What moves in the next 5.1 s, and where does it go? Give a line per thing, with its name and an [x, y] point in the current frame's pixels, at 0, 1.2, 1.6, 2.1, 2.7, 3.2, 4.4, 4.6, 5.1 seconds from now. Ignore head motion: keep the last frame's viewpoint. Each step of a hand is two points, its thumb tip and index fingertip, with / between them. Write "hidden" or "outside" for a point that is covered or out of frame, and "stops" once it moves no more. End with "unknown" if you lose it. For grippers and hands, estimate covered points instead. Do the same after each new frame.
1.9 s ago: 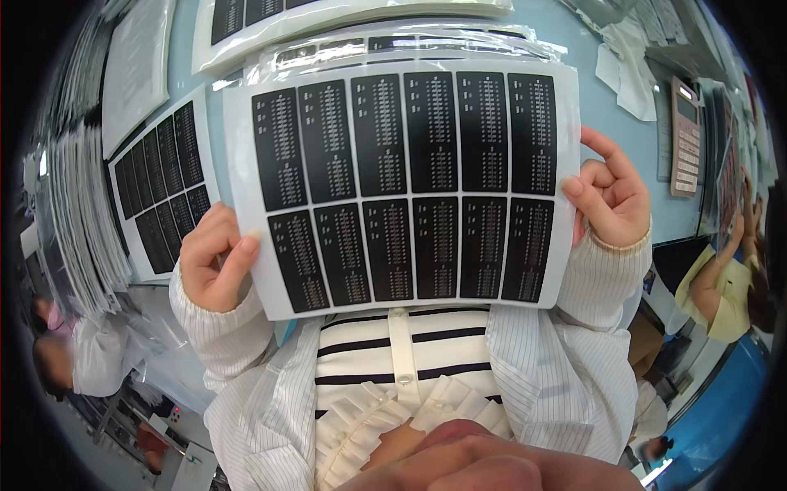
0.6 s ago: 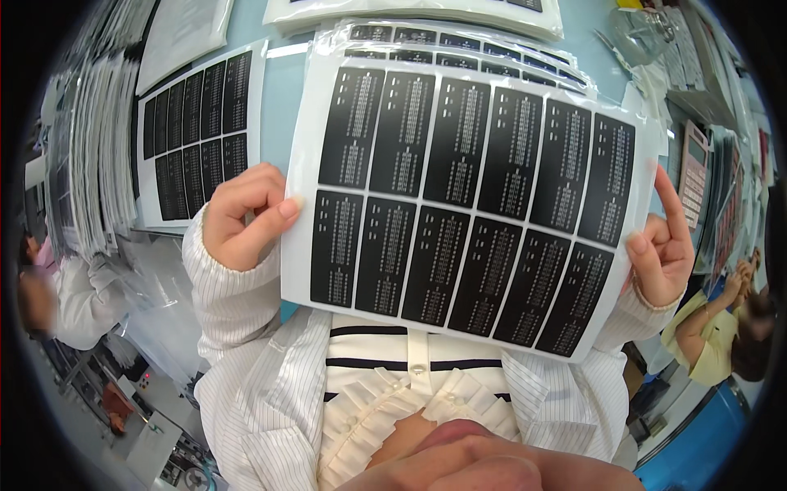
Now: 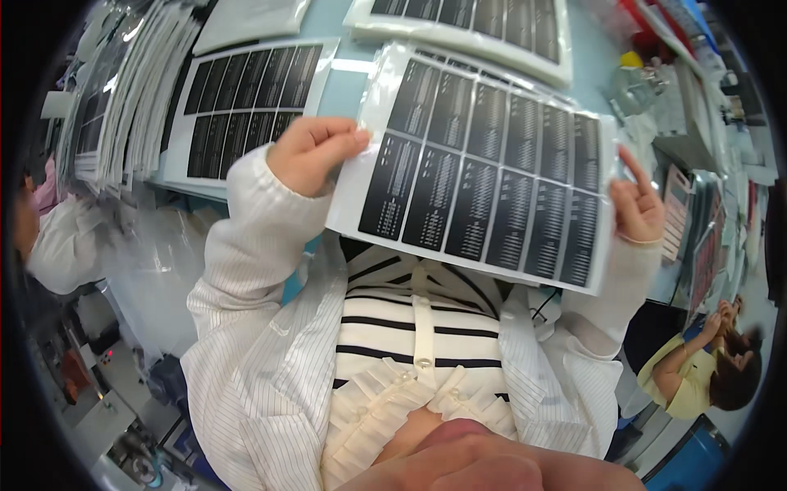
black printed label: [390, 187] [408, 180] [437, 185] [433, 150] [405, 6] hidden outside outside hidden
left hand: [364, 134]/[366, 161] [379, 134]/[385, 150] [329, 138]/[317, 128] [418, 166]/[460, 85] [407, 36]/outside [436, 10]/outside outside stops
right hand: [614, 186]/[619, 154] [398, 213]/[410, 122] [439, 222]/[448, 103] [422, 191]/[404, 94] [437, 73]/outside unknown

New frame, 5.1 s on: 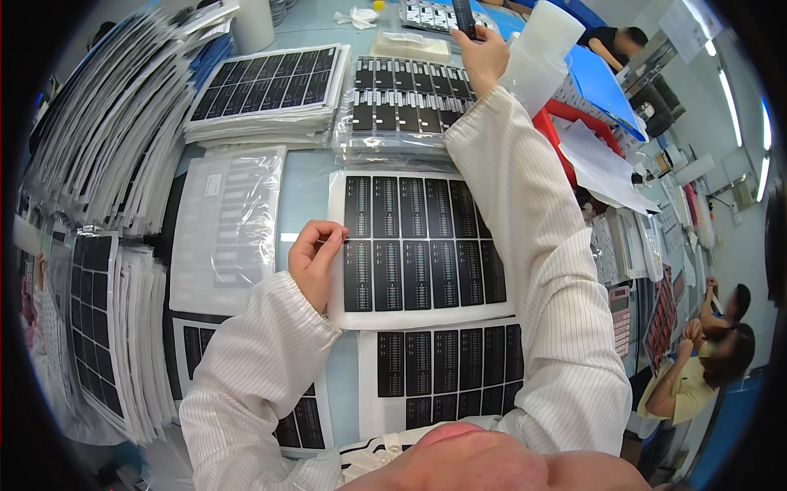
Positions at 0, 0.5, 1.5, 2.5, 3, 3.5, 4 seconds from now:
black printed label: [465, 16] [428, 48] [419, 58] [417, 58] [416, 59] [415, 56] [414, 51]
left hand: [337, 233]/[345, 235] [335, 225]/[340, 220] [392, 63]/[396, 37] [394, 64]/[396, 42] [395, 65]/[396, 41] [395, 66]/[397, 42] [396, 66]/[392, 35]
right hand: [453, 32]/[474, 28] [431, 70]/[444, 57] [423, 78]/[434, 69] [423, 72]/[431, 70] stops

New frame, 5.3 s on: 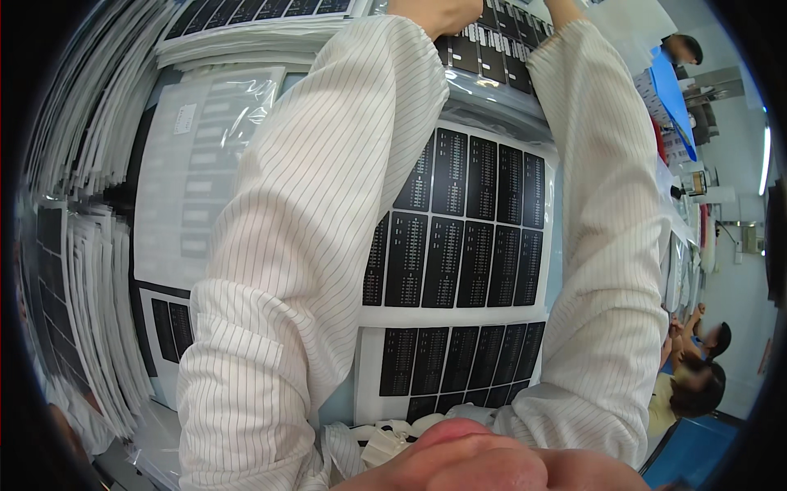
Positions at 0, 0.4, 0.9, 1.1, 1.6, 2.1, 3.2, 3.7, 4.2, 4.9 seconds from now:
left hand: outside outside [390, 15]/[371, 7] [284, 281]/[278, 248] [367, 428]/[367, 411] [370, 423]/[372, 406] [377, 393]/[376, 375] [375, 396]/[372, 357] [361, 323]/[354, 338] [370, 348]/[357, 341]
right hand: outside [503, 62]/[521, 47] [524, 307]/[532, 285] [521, 289]/[529, 263] [519, 323]/[524, 305] [539, 334]/[548, 315] [541, 361]/[536, 359] [537, 366]/[538, 365] [587, 58]/[610, 19] [502, 46]/[505, 45]

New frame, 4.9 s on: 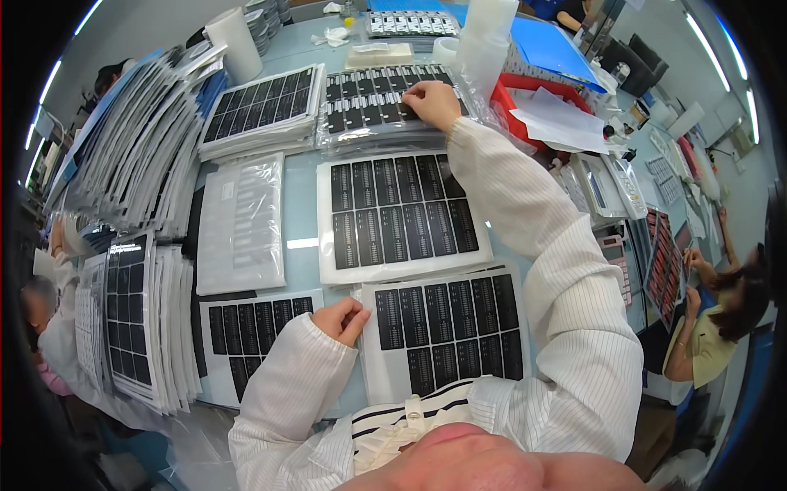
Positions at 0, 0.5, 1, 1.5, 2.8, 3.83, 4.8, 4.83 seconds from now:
black printed label: hidden hidden hidden hidden [367, 276] [395, 344] [256, 389] [254, 383]
left hand: [365, 313]/[359, 316] [366, 317]/[359, 320] [367, 325]/[359, 327] [368, 326]/[360, 329] [349, 314]/[330, 283] [372, 387]/[361, 364] [261, 390]/[258, 394] [258, 383]/[253, 387]
right hand: [405, 97]/[409, 95] [418, 18]/[424, 33] outside/[422, 8] [443, 10]/[452, 19] [391, 273]/[385, 275] [428, 349]/[413, 329] [498, 307]/[487, 292] [505, 306]/[495, 291]

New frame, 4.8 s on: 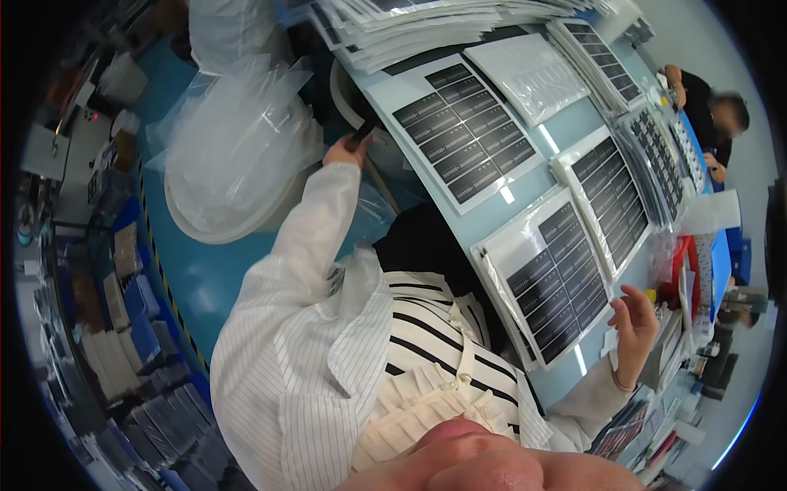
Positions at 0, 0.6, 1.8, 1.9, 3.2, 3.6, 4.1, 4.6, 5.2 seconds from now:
black printed label: [417, 109] [417, 109] [417, 109] [417, 109] [429, 112] [452, 102] [537, 261] [532, 250] [523, 252]
left hand: [367, 138]/[352, 137] [360, 113]/[350, 115] [430, 174]/[442, 158] [421, 149]/[431, 130] [386, 117]/[399, 98] [387, 116]/[397, 93] [455, 149]/[462, 149] [499, 224]/[494, 222] [496, 228]/[491, 224]
right hand: [618, 302]/[623, 289] [597, 346]/[604, 336] [472, 124]/[482, 112] [464, 113]/[476, 101] [403, 137]/[415, 130] [459, 102]/[463, 106] [519, 290]/[535, 283] [509, 275]/[525, 272] [500, 279]/[513, 277]

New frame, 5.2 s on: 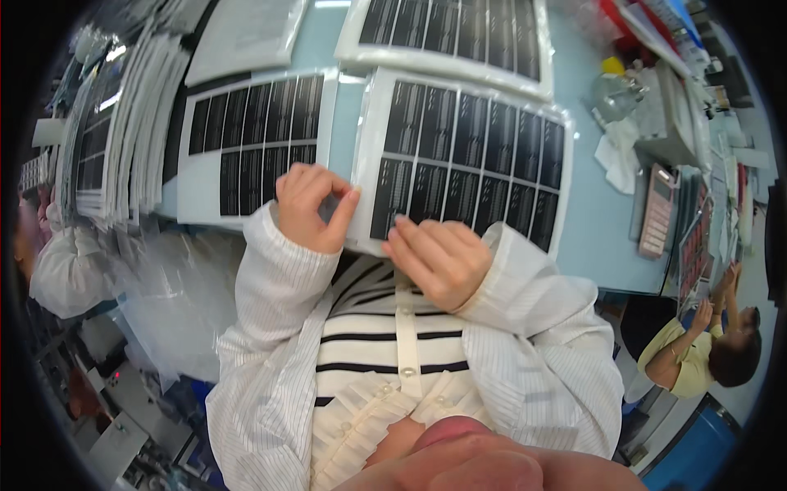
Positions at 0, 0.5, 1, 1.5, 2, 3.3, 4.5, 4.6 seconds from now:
white backing sheet of black labels: [465, 168] [465, 168] [465, 168] [482, 180] [497, 167] [472, 135] [461, 131] [461, 131]
black printed label: [391, 199] [392, 202] [392, 202] [402, 200] [405, 197] [358, 156] [368, 158] [368, 159]
left hand: [352, 195]/[343, 199] [354, 197]/[343, 199] [358, 180]/[350, 172] [367, 173]/[348, 165] [369, 155]/[346, 163] [306, 104]/[318, 118] [331, 112]/[322, 134] [330, 112]/[320, 134]
right hand: [398, 245]/[406, 233] [398, 257]/[403, 241] [579, 183]/[574, 170] [563, 210]/[557, 211] [598, 207]/[592, 217] [572, 167]/[559, 177] [597, 167]/[580, 178] [597, 166]/[582, 179]

